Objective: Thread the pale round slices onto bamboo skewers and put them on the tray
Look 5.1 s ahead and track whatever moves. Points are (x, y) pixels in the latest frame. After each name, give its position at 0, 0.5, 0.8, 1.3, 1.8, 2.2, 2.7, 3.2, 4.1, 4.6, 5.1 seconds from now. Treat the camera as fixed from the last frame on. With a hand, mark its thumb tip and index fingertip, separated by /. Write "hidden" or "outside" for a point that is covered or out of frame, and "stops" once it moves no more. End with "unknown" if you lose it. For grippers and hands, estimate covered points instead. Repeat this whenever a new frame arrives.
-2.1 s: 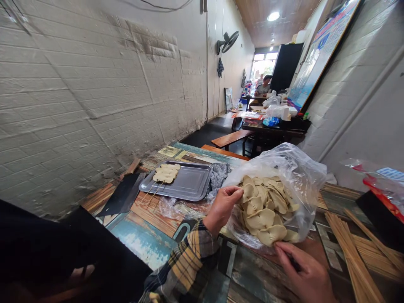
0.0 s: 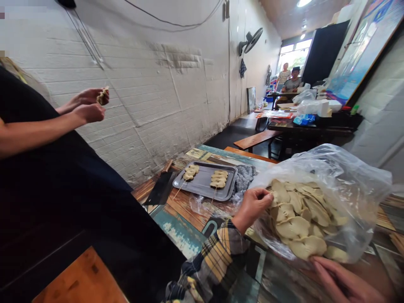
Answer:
bamboo skewer loaded with pale slices: (294, 228) (296, 224) (299, 221) (294, 224) (296, 222) (294, 226) (294, 226) (293, 226) (293, 225) (296, 222) (305, 221)
left hand: (274, 196)/(273, 203) (276, 190)/(276, 197) (281, 197)/(279, 197) (276, 198)/(271, 192) (277, 194)/(276, 192) (278, 197)/(274, 192) (279, 196)/(276, 194) (281, 198)/(279, 195) (283, 198)/(278, 196) (282, 200)/(278, 197) (295, 207)/(301, 208)

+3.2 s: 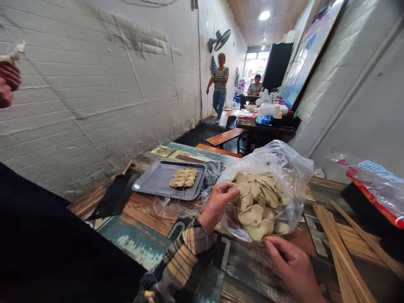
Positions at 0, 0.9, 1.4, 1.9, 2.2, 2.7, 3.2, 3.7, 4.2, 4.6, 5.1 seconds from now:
bamboo skewer loaded with pale slices: (251, 215) (251, 215) (254, 212) (260, 209) (258, 211) (263, 207) (263, 208) (262, 207) (261, 206) (252, 213) (252, 214)
left hand: (242, 191)/(240, 189) (243, 192)/(240, 190) (243, 193)/(240, 191) (252, 198)/(257, 198) (254, 200)/(253, 191) (264, 212)/(265, 207) (267, 212)/(266, 207) (271, 220)/(270, 213) unknown
right hand: (267, 243)/(263, 244) (267, 240)/(262, 243) (270, 240)/(264, 240) (273, 237)/(266, 235) (272, 237)/(264, 238) (274, 235)/(267, 234) (273, 234)/(266, 234) (272, 233)/(267, 238) (275, 235)/(268, 238) (267, 243)/(261, 244) (266, 245)/(262, 245)

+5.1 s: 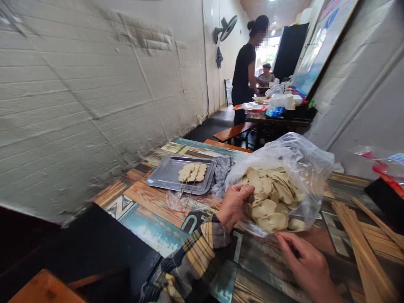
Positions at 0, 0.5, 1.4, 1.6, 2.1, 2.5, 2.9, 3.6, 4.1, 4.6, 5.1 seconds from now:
bamboo skewer loaded with pale slices: (264, 209) (267, 208) (268, 196) (280, 205) (235, 210) (193, 186) (173, 167) (178, 173) stops
left hand: (256, 188)/(255, 191) (258, 189)/(259, 186) (256, 186)/(255, 183) (268, 217)/(267, 216) (232, 253)/(236, 252) (189, 219)/(193, 220) (166, 184)/(168, 186) (172, 184)/(174, 184) (172, 186)/(175, 187) (191, 188)/(188, 190) (181, 187)/(179, 189)
right hand: (280, 240)/(275, 240) (281, 237)/(277, 237) (281, 240)/(274, 238) (282, 253)/(276, 247) (226, 256)/(222, 246) (216, 256)/(214, 246) (215, 262)/(214, 251) (215, 266)/(213, 253) (216, 265)/(212, 255) stops

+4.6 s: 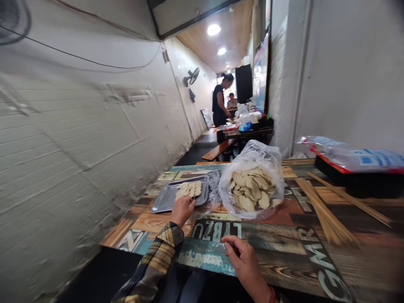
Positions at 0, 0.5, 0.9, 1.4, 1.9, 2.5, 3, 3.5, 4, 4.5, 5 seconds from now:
bamboo skewer loaded with pale slices: (182, 192) (182, 192) (182, 192) (182, 192) (181, 196) (181, 195) (186, 192) (189, 192) (187, 191) (190, 188) (192, 188)
bamboo skewer loaded with pale slices: (198, 189) (198, 189) (198, 189) (198, 189) (197, 192) (197, 191) (200, 188) (205, 186) (204, 186) (205, 184) (207, 183)
bamboo skewer loaded with pale slices: (192, 190) (192, 190) (192, 190) (192, 190) (191, 193) (192, 192) (195, 190) (199, 188) (198, 188) (200, 185) (202, 185)
bamboo skewer loaded with pale slices: (187, 191) (189, 191) (187, 194) (187, 194) (185, 195) (185, 194) (190, 192) (194, 191) (192, 190) (195, 187) (197, 187)
left hand: (196, 201)/(193, 204) (188, 202)/(186, 205) (176, 213)/(175, 217) (179, 211)/(179, 217) (183, 210)/(184, 214) (186, 208)/(187, 213) (190, 209)/(191, 216) (193, 208)/(195, 213) (193, 207)/(194, 213) (193, 207)/(196, 210) (196, 202)/(196, 201)
right hand: (227, 245)/(222, 243) (227, 245)/(223, 243) (216, 234)/(214, 234) (193, 215)/(193, 217) (182, 215)/(185, 219) (185, 211)/(188, 216) (187, 211)/(191, 218) (190, 209)/(194, 217) (194, 209)/(195, 209) (199, 208)/(197, 213) (250, 217)/(244, 215)

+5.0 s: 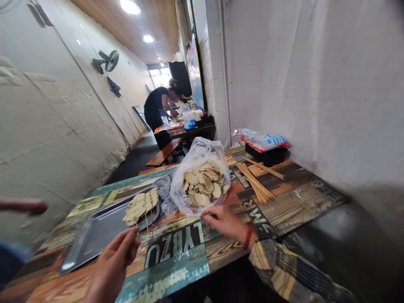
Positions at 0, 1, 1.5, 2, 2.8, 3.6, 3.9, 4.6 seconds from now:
bare bamboo skewer: hidden hidden hidden (275, 195) (244, 221) (242, 227) (248, 219) (238, 207)
left hand: (140, 231)/(141, 229) (212, 208)/(213, 213) stops
right hand: (207, 217)/(202, 218) (263, 188)/(265, 194) unknown

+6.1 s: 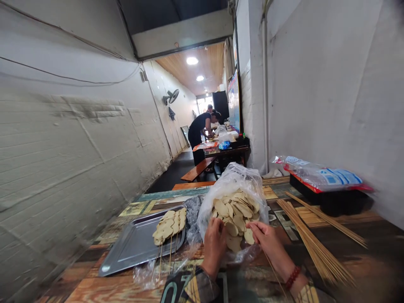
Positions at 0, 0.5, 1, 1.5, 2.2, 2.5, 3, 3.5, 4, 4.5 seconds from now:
bare bamboo skewer: (270, 265) (271, 269) (276, 281) (282, 274) (268, 284) (267, 290) (266, 287) (266, 284) stops
pale oval slice: (230, 227) (236, 230) (241, 229) (237, 232) (229, 224) (229, 222) (229, 222) (231, 222) (230, 223) (235, 225)
pale oval slice: hidden (241, 232) (245, 227) (250, 219) hidden hidden hidden hidden hidden hidden
left hand: (224, 226)/(225, 229) (234, 227)/(230, 227) (242, 232)/(236, 230) (235, 227)/(229, 229) (227, 224)/(222, 225) (228, 223)/(221, 223) (229, 224)/(222, 222) (232, 225)/(227, 225) (233, 226)/(229, 226) (235, 228)/(229, 227)
right hand: (249, 222)/(245, 228) (242, 230)/(241, 237) (247, 226)/(247, 233) (254, 219)/(250, 220) (242, 238)/(234, 232) (238, 244)/(232, 235) (240, 241)/(233, 234) (240, 241)/(234, 234) (240, 239)/(235, 241) (240, 236)/(235, 240)

